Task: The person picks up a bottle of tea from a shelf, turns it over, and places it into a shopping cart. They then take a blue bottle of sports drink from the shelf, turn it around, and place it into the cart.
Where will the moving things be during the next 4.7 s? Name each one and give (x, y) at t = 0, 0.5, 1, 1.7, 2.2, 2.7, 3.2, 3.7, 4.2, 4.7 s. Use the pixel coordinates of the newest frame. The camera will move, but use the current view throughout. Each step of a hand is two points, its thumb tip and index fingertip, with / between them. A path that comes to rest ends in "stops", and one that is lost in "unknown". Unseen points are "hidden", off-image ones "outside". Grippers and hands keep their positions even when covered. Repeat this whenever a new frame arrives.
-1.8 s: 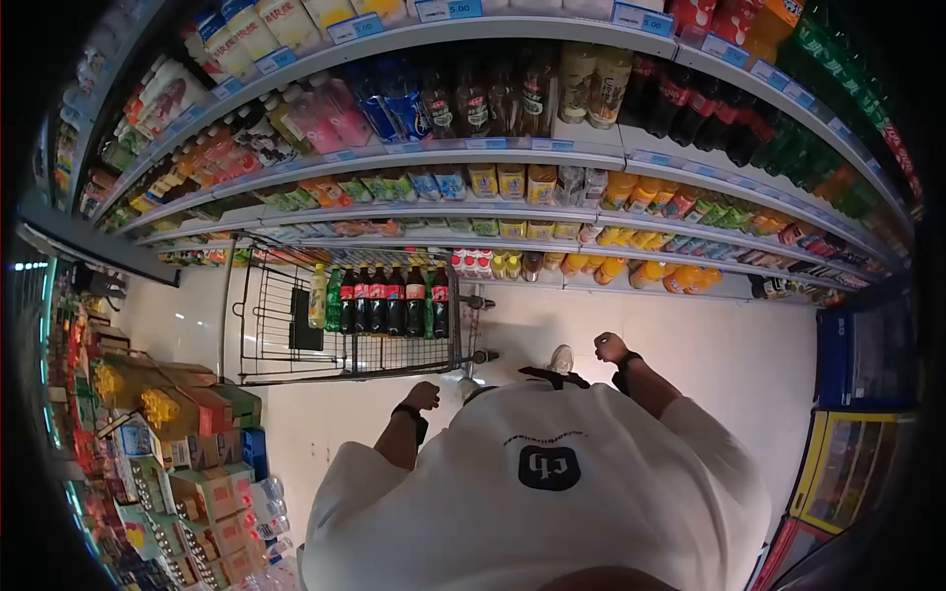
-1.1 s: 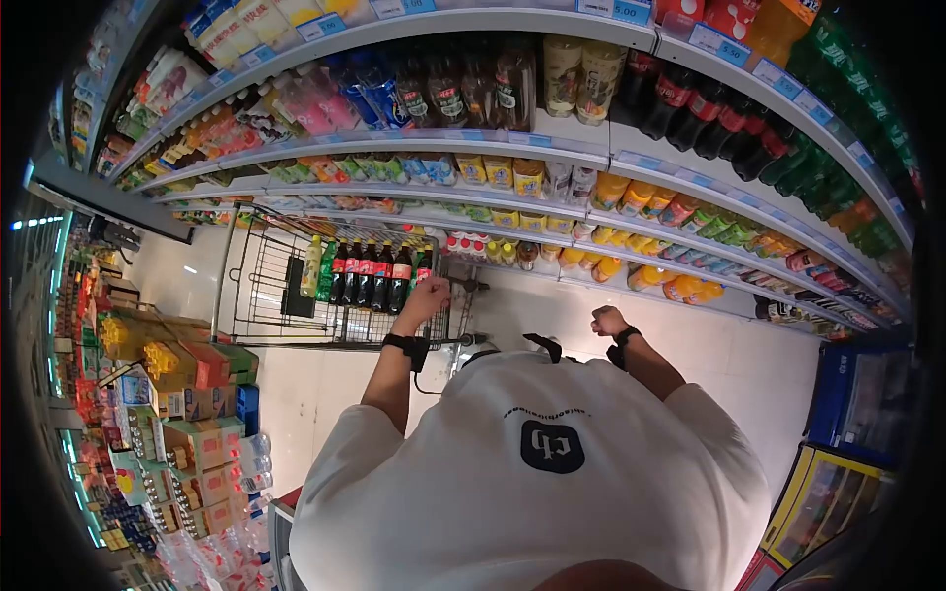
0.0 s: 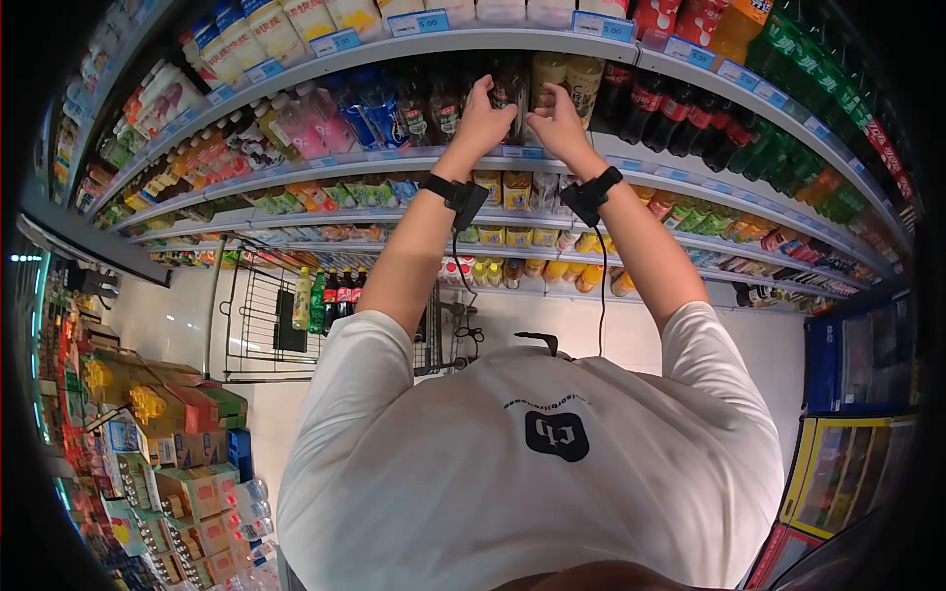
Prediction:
large amber bottle with green label: (511, 98) (515, 90) (542, 110) (507, 139) (511, 145) (530, 154) (523, 149) (520, 142) (534, 116) (533, 102)
left hand: (510, 105)/(485, 77) (509, 104)/(495, 74) (522, 161)/(503, 111) (483, 160)/(501, 146) (484, 162)/(496, 149) (497, 168)/(508, 151) (503, 166)/(527, 170) (525, 166)/(505, 153) (531, 154)/(529, 138) (513, 131)/(515, 110)
right hand: (527, 114)/(546, 86) (506, 106)/(525, 75) (529, 126)/(563, 74) (533, 159)/(509, 157) (540, 158)/(510, 158) (564, 164)/(526, 163) (556, 167)/(533, 151) (561, 161)/(547, 135) (546, 152)/(558, 123) (554, 131)/(540, 106)

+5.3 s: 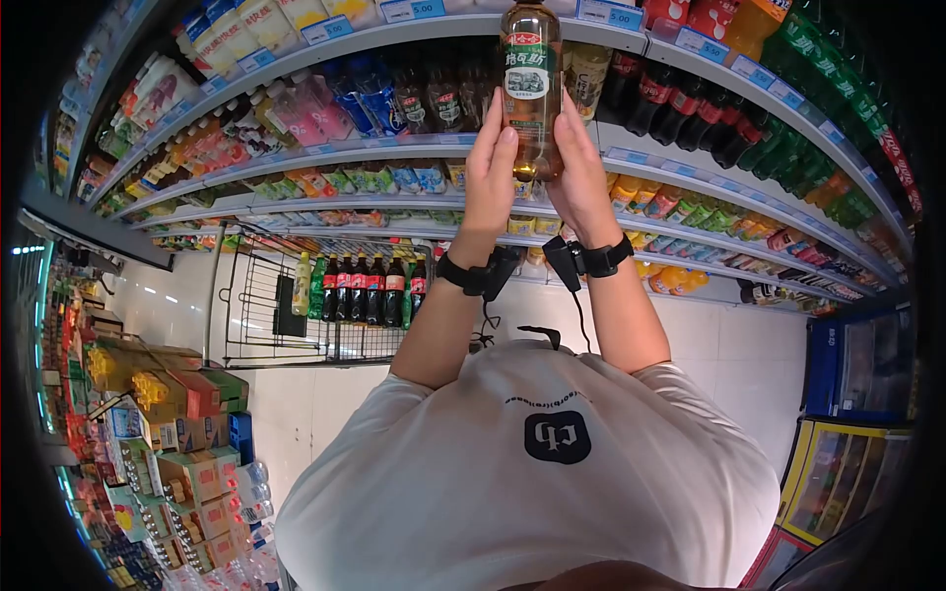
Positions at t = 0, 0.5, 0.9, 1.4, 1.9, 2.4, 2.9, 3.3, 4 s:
large amber bottle with green label: (531, 89) (542, 92) (540, 98) (560, 112) (435, 161) (273, 276) (270, 288) (275, 285) (305, 282)
left hand: (505, 126)/(498, 93) (523, 129)/(507, 93) (543, 146)/(520, 104) (545, 161)/(529, 123) (424, 203)/(426, 165) (294, 306)/(278, 273) (292, 312)/(279, 288) (298, 319)/(286, 302) (315, 308)/(309, 308)
right hand: (561, 117)/(551, 89) (580, 120)/(560, 92) (578, 128)/(572, 90) (574, 142)/(562, 108) (462, 177)/(450, 144) (291, 284)/(293, 271) (281, 292)/(289, 289) (284, 290)/(293, 292) (314, 290)/(323, 291)

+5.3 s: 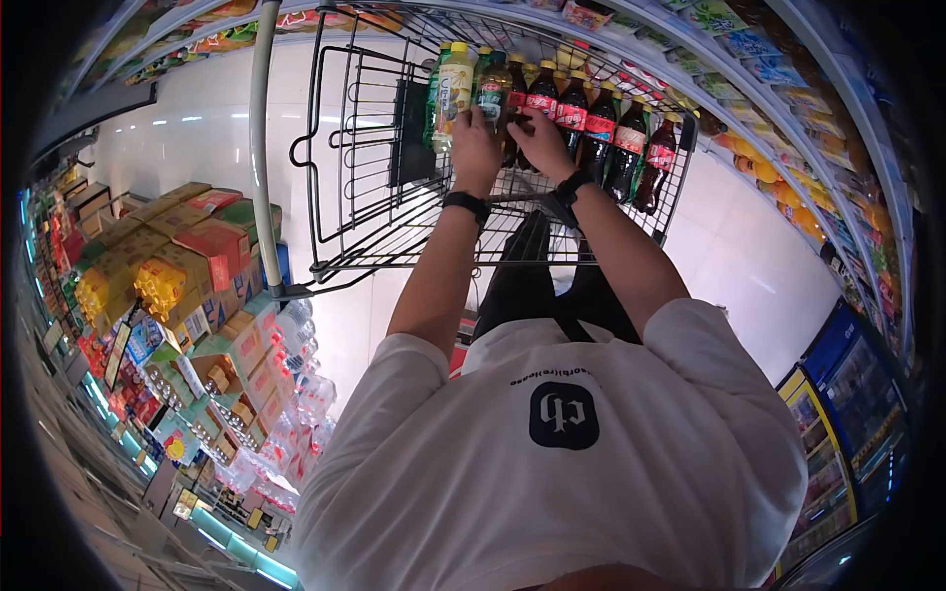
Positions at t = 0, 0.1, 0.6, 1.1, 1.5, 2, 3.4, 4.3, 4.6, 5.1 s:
large amber bottle with green label: (492, 98) (487, 101) (387, 91) stops
wire shopping cart: (470, 148) (470, 148) (492, 156) (503, 161) (510, 160) (499, 145) (427, 122) (537, 146) stops
left hand: (495, 131)/(476, 108) (492, 139)/(476, 128) (532, 256)/(507, 254) (540, 277)/(506, 263) (542, 273)/(506, 258) (527, 252)/(491, 238) (442, 211)/(426, 203) (849, 192)/(845, 177) unknown
right hand: (508, 127)/(521, 113) (539, 138)/(545, 123) (670, 208)/(671, 206) (663, 214)/(669, 212) (660, 206)/(664, 204) (645, 184)/(645, 180) (701, 249)/(701, 255) (884, 226)/(885, 212) unknown

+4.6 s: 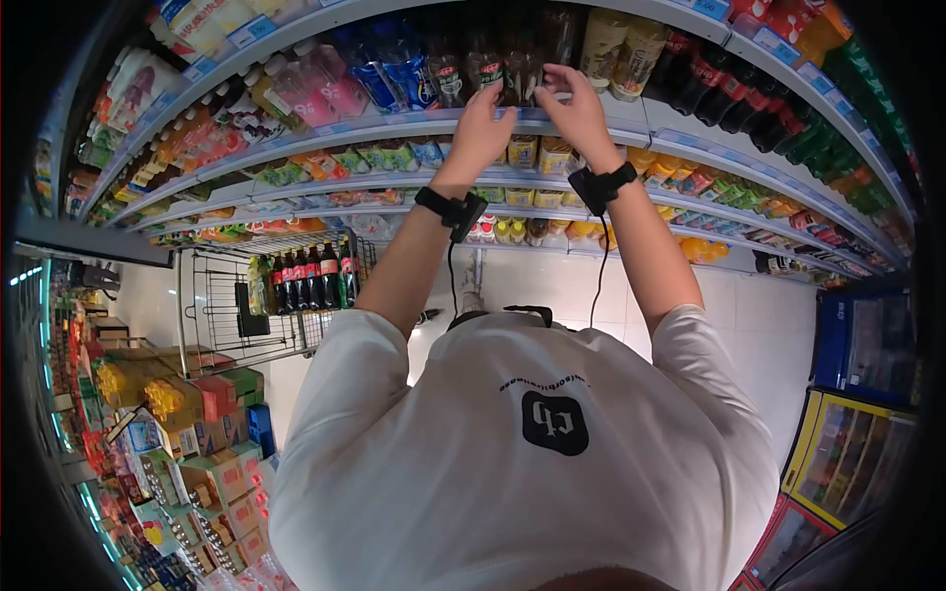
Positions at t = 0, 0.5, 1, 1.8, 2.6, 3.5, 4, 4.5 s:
small amber bottle with green label: (522, 72) (527, 64) (522, 82) (487, 112) (477, 112) (485, 97) (475, 93) (475, 88)
left hand: (510, 107)/(497, 84) (518, 105)/(507, 80) (521, 124)/(512, 76) (450, 106)/(479, 89) (447, 106)/(472, 97) (467, 104)/(474, 86) (452, 99)/(460, 83) (463, 104)/(463, 82)
right hand: (537, 91)/(549, 69) (517, 85)/(548, 59) (526, 106)/(530, 67) (508, 106)/(484, 105) (500, 108)/(474, 110) (502, 101)/(489, 92) (493, 101)/(490, 78) (494, 99)/(498, 71)

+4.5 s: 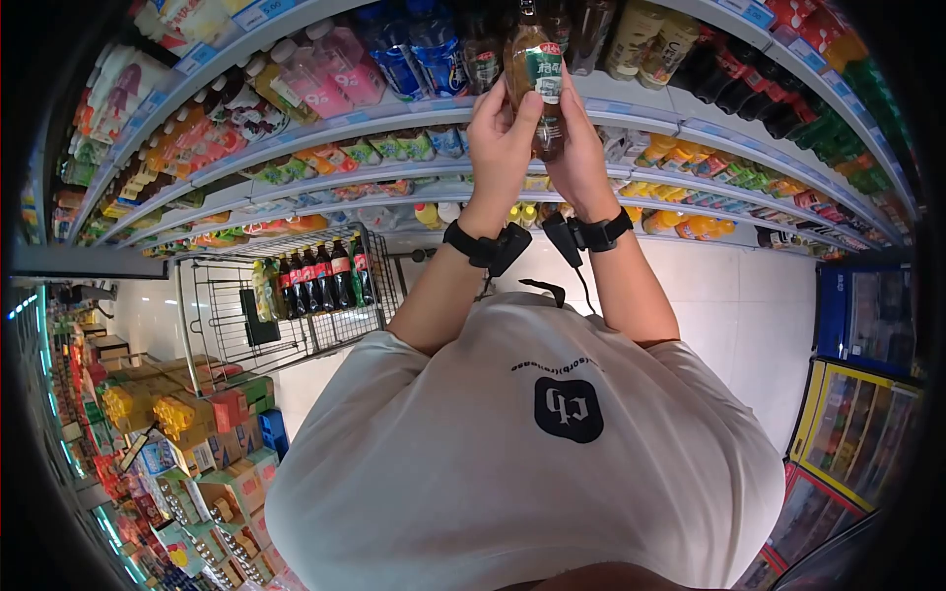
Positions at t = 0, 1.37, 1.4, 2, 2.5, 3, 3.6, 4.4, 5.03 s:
small amber bottle with green label: (537, 78) (517, 133) (511, 134) (303, 251) (261, 298) (252, 292) (268, 292) (284, 282) (282, 283)
left hand: (531, 95)/(522, 70) (517, 153)/(518, 136) (512, 156)/(510, 137) (291, 287)/(301, 260) (254, 328)/(248, 304) (245, 310)/(246, 300) (262, 303)/(264, 301) (276, 293)/(276, 291) (276, 297)/(275, 294)
right hand: (564, 92)/(557, 61) (550, 146)/(531, 116) (550, 146)/(526, 118) (297, 294)/(296, 245) (260, 318)/(256, 297) (248, 304)/(257, 303) (260, 303)/(267, 300) (286, 289)/(293, 277) (283, 290)/(293, 285)

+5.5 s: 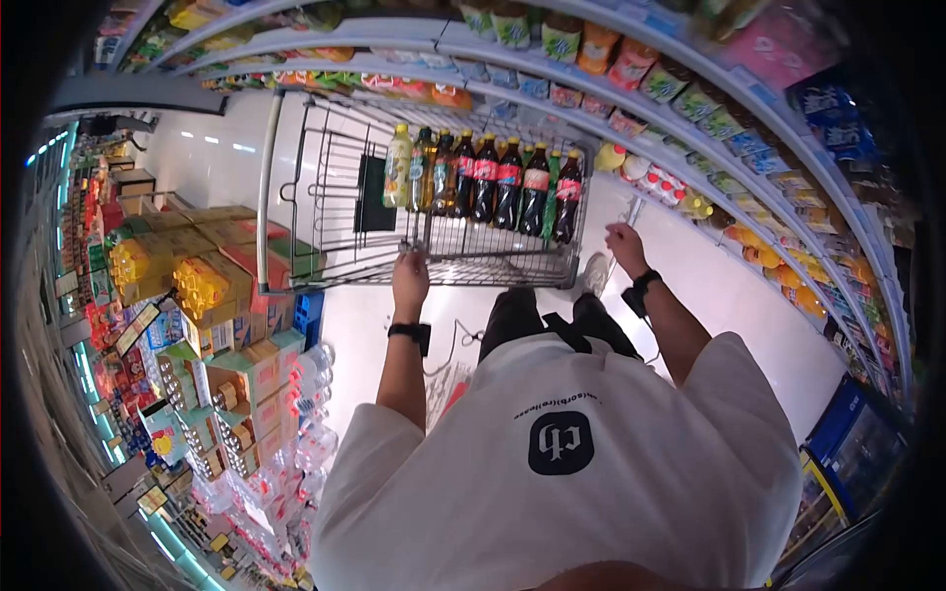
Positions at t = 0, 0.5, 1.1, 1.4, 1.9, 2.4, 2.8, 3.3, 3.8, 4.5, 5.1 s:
small amber bottle with green label: (883, 195) (883, 195) (883, 195) (883, 195) (883, 195) (887, 193) (884, 192) (907, 227) (876, 220) stops
left hand: (422, 258)/(422, 255) (498, 363)/(499, 358) (537, 304)/(536, 315) (551, 301)/(548, 307) (788, 246)/(784, 239) (896, 236)/(902, 198) (897, 240)/(904, 206) unknown
right hand: (609, 230)/(604, 226) (679, 292)/(679, 298) (692, 365)/(686, 368) (706, 363)/(705, 365) (823, 296)/(822, 287) (901, 239)/(909, 225) (888, 221)/(904, 206) unknown

